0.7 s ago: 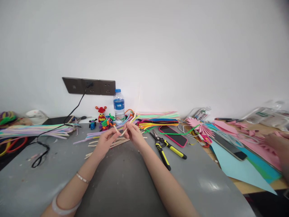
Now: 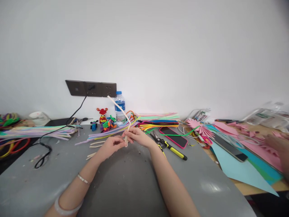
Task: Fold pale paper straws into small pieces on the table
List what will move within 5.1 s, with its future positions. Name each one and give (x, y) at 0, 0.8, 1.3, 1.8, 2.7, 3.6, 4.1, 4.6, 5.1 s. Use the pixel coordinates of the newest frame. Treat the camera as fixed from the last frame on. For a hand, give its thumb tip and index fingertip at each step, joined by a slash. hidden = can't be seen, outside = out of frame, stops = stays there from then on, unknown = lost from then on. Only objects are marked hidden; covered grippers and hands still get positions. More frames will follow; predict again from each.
pale peach pipe cleaner: (130, 123) (132, 124) (131, 124) (129, 125) (130, 125) (136, 126) (135, 127) (133, 134) (134, 136)
left hand: (127, 142)/(126, 147) (120, 135)/(121, 134) (123, 136)/(122, 138) (120, 134)/(118, 135) (124, 141)/(122, 143) (119, 136)/(119, 135) (117, 132)/(116, 130) stops
right hand: (125, 132)/(123, 137) (126, 126)/(124, 129) (128, 125)/(124, 130) (122, 133)/(122, 135) (124, 136)/(125, 134) (126, 130)/(127, 131) (123, 131)/(125, 131) (117, 134)/(120, 135) (117, 134)/(119, 135)

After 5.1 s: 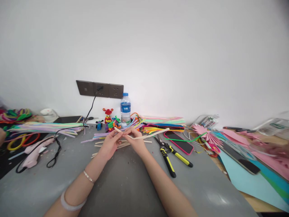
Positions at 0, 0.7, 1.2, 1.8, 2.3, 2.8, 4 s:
pale peach pipe cleaner: (139, 138) (136, 133) (139, 136) (139, 126) (136, 129) (136, 133) (131, 130)
left hand: (123, 132)/(122, 133) (122, 131)/(120, 132) (121, 131)/(119, 130) (118, 127)/(123, 130) (121, 131)/(121, 130) (120, 130)/(119, 130) (130, 146)/(128, 147)
right hand: (123, 135)/(124, 136) (125, 133)/(126, 133) (125, 133)/(126, 133) (142, 121)/(139, 125) (132, 126)/(131, 130) (123, 134)/(124, 137) (128, 137)/(126, 136)

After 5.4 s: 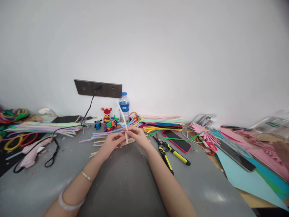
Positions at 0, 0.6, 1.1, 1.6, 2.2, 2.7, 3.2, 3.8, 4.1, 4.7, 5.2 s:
pale peach pipe cleaner: (126, 128) (133, 125) (131, 124) (134, 124) (131, 125) (135, 124) (135, 125) (129, 122) (131, 122) (129, 125) (132, 124)
left hand: (126, 137)/(126, 140) (120, 131)/(118, 131) (125, 135)/(125, 133) (118, 129)/(115, 131) (124, 135)/(124, 137) (121, 132)/(120, 134) (124, 136)/(122, 137) (122, 132)/(121, 134) (124, 135)/(123, 136) (126, 139)/(123, 143) (125, 136)/(125, 137)
right hand: (126, 132)/(124, 132) (134, 124)/(133, 125) (127, 129)/(127, 129) (132, 125)/(133, 126) (130, 127)/(129, 127) (133, 125)/(132, 125) (134, 124)/(133, 124) (127, 130)/(127, 130) stops

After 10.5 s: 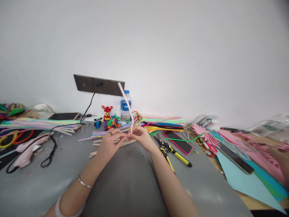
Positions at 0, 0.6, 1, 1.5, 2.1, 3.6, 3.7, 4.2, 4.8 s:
pale peach pipe cleaner: (132, 127) (135, 126) (135, 125) (135, 125) (137, 128) (135, 131) (135, 131) (136, 132) (133, 129)
left hand: (125, 136)/(127, 137) (126, 137)/(126, 134) (124, 135)/(124, 136) (123, 134)/(122, 136) (124, 131)/(123, 131) (124, 133)/(122, 135) (125, 133)/(122, 136) (128, 139)/(122, 141) (130, 145)/(127, 147)
right hand: (128, 136)/(130, 134) (129, 133)/(132, 132) (129, 133)/(131, 132) (128, 132)/(131, 133) (126, 134)/(128, 132) (127, 136)/(128, 134) (127, 136)/(128, 134) (128, 140)/(129, 138) (127, 143)/(128, 139)

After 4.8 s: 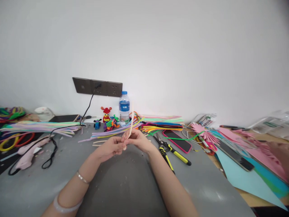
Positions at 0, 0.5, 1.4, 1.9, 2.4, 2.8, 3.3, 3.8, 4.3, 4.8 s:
left hand: (128, 144)/(126, 147) (129, 139)/(130, 144) (125, 138)/(126, 144) (127, 137)/(128, 140) (126, 137)/(127, 134) (127, 137)/(127, 138) (130, 140)/(129, 142) (126, 135)/(125, 133) (122, 132)/(123, 132) (124, 135)/(125, 135)
right hand: (125, 143)/(126, 139) (126, 135)/(127, 133) (127, 132)/(128, 131) (126, 133)/(128, 132) (127, 133)/(127, 133) (126, 134)/(126, 135) (131, 136)/(130, 138) (129, 133)/(129, 136) (124, 134)/(123, 136) (126, 133)/(125, 134)

